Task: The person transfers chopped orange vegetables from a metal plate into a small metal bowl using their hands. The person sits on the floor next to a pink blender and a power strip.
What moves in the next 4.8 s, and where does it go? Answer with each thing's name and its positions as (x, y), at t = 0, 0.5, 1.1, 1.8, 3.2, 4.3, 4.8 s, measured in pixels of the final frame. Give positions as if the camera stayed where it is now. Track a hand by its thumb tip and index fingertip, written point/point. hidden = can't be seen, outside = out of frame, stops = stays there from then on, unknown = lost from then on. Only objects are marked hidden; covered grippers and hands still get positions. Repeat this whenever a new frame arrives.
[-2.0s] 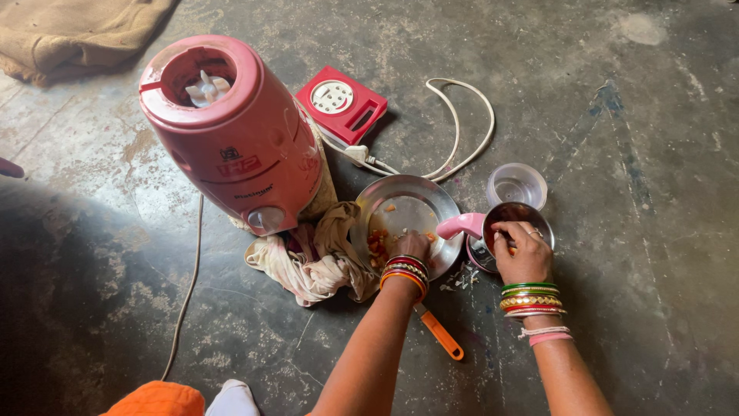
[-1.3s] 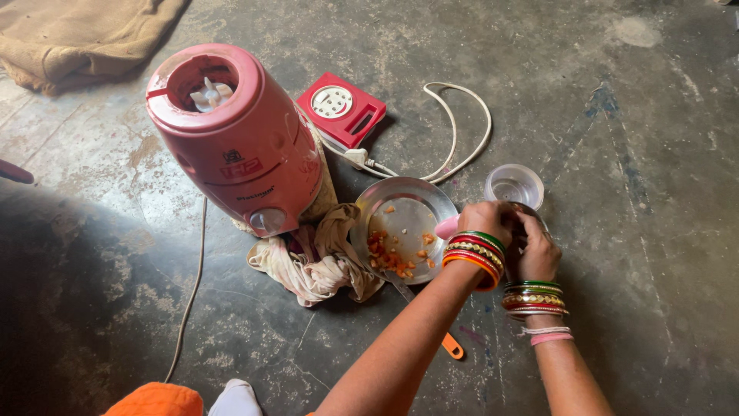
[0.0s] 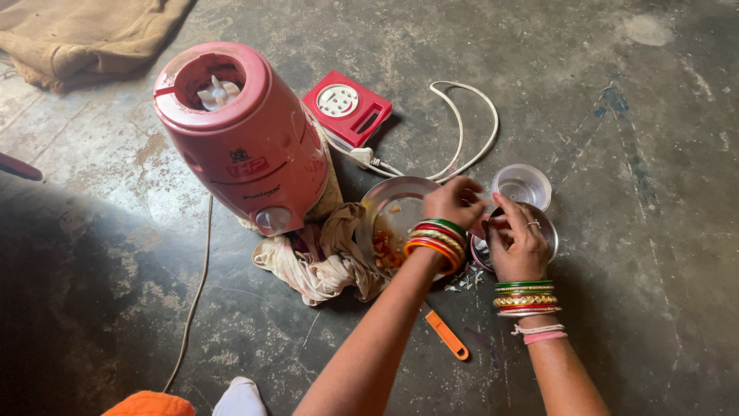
left hand: (484, 203)/(477, 191) (465, 215)/(455, 204) (447, 265)/(439, 260) (457, 271)/(447, 265) (516, 220)/(505, 208) (413, 237)/(414, 231) (496, 200)/(497, 185)
right hand: (488, 225)/(496, 196) (510, 229)/(506, 217) (504, 233)/(498, 224) (502, 234)/(498, 226) (505, 227)/(516, 199) (504, 232)/(502, 224) (512, 223)/(508, 195)

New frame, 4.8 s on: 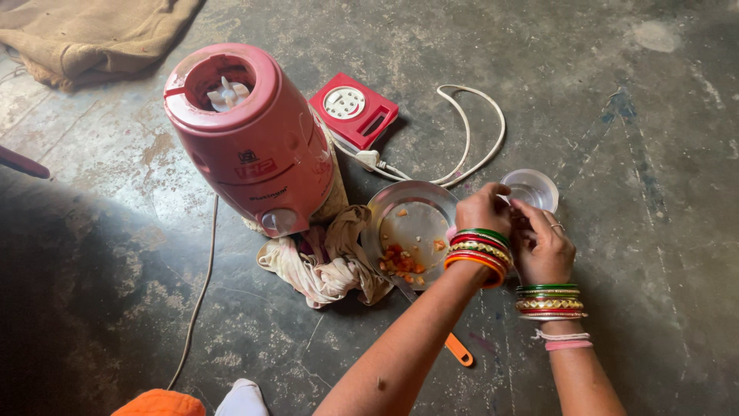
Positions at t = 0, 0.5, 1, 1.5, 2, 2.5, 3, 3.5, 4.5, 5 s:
left hand: (504, 204)/(505, 189) (428, 207)/(433, 198) (442, 242)/(443, 237) (443, 252)/(438, 246) (496, 218)/(498, 212) (449, 212)/(449, 212) (406, 223)/(407, 219) (416, 229)/(418, 223) (397, 240)/(395, 237) (413, 256)/(406, 246)
right hand: (521, 228)/(517, 199) (528, 234)/(517, 220) (518, 233)/(511, 220) (515, 234)/(508, 223) (515, 232)/(521, 206) (515, 236)/(511, 224) stops

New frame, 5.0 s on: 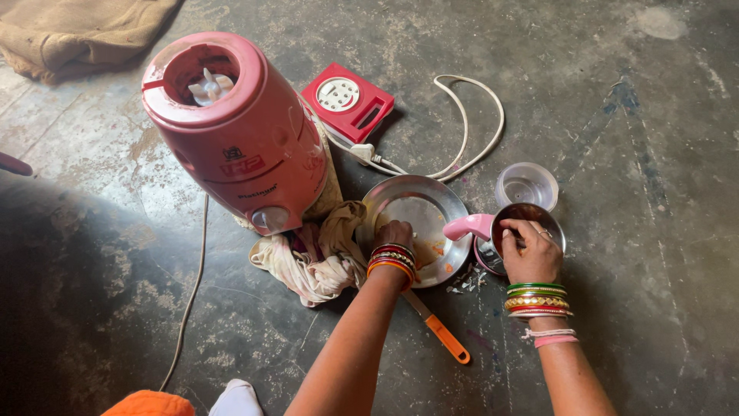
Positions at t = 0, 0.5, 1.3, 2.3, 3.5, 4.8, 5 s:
left hand: (409, 253)/(402, 243) (507, 209)/(502, 203) (422, 247)/(422, 246) (433, 228)/(432, 220) (410, 242)/(412, 239) (491, 209)/(486, 197) (444, 225)/(441, 218)
right hand: (507, 230)/(504, 222) (513, 230)/(519, 204) (513, 234)/(508, 224) (512, 234)/(506, 225) (505, 236)/(502, 226) (521, 231)/(518, 213) (516, 233)/(512, 221)

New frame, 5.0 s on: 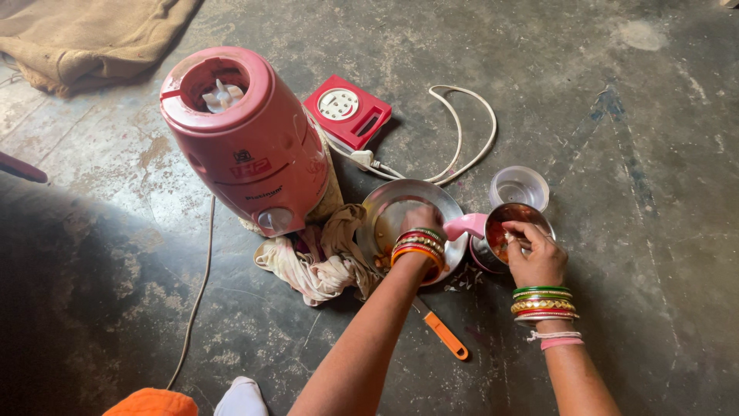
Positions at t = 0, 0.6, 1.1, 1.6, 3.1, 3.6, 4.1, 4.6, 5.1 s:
left hand: (442, 228)/(439, 221) (433, 269)/(429, 257) (428, 236)/(429, 227) (514, 214)/(511, 200) (439, 212)/(437, 209) (499, 216)/(492, 210) (430, 241)/(423, 234) (434, 264)/(427, 252) (465, 209)/(468, 202)
right hand: (511, 234)/(507, 223) (506, 236)/(501, 226) (507, 236)/(502, 225) (506, 232)/(516, 203) (502, 232)/(500, 222) (505, 224)/(506, 211) (512, 239)/(503, 231) (510, 237)/(502, 230) (497, 230)/(506, 210)

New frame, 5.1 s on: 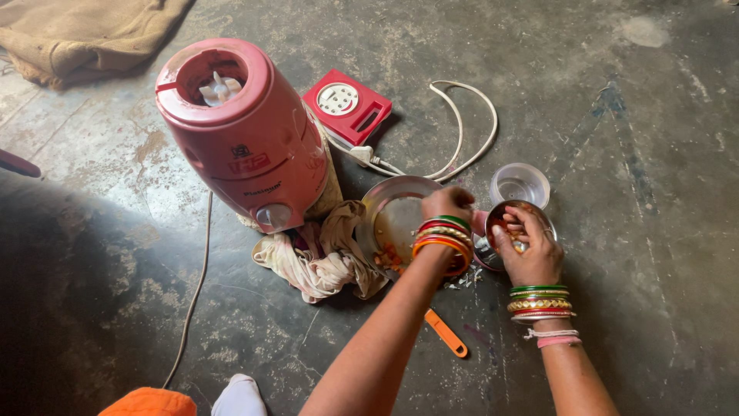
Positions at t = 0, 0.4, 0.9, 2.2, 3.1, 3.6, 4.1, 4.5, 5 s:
left hand: (466, 207)/(469, 199) (497, 220)/(496, 208) (420, 255)/(418, 250) (503, 225)/(500, 214) (420, 251)/(420, 249) (447, 201)/(450, 193) (502, 215)/(501, 206) (393, 237)/(394, 235) (413, 245)/(407, 240)
right hand: (499, 228)/(509, 208) (519, 227)/(516, 219) (510, 235)/(504, 229) (508, 225)/(506, 215) (510, 237)/(504, 229) (505, 230)/(508, 217) (513, 226)/(514, 212) (509, 234)/(505, 225) (507, 233)/(503, 224)

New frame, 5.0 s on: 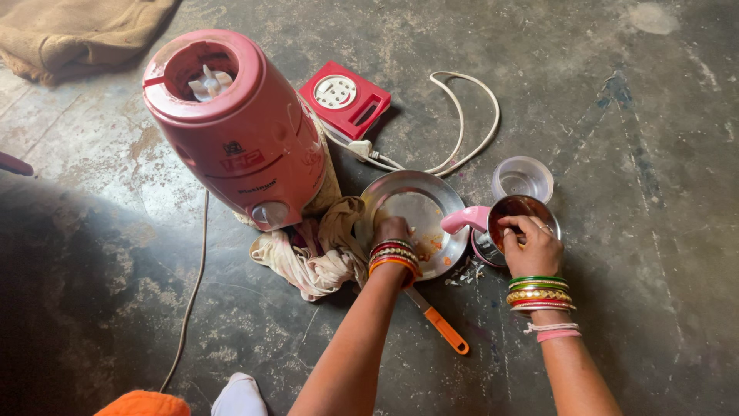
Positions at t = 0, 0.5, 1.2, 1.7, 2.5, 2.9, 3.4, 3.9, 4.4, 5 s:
chopped orange vegetable bits: (386, 256) (386, 256) (512, 222) (518, 234) hidden hidden hidden hidden hidden hidden
left hand: (412, 241)/(406, 236) (493, 208)/(485, 200) (480, 214)/(469, 191) (443, 258)/(437, 253) (430, 219)/(433, 209) (502, 202)/(490, 188) (413, 250)/(411, 238) (411, 240)/(412, 240) (395, 210)/(402, 223) (493, 207)/(474, 183)
right hand: (507, 229)/(503, 220) (499, 222)/(497, 201) (517, 225)/(514, 213) (506, 225)/(503, 217) (505, 220)/(503, 209) (511, 213)/(503, 195) (514, 225)/(511, 216) (509, 225)/(506, 216) (507, 227)/(505, 217) (502, 215)/(501, 200)

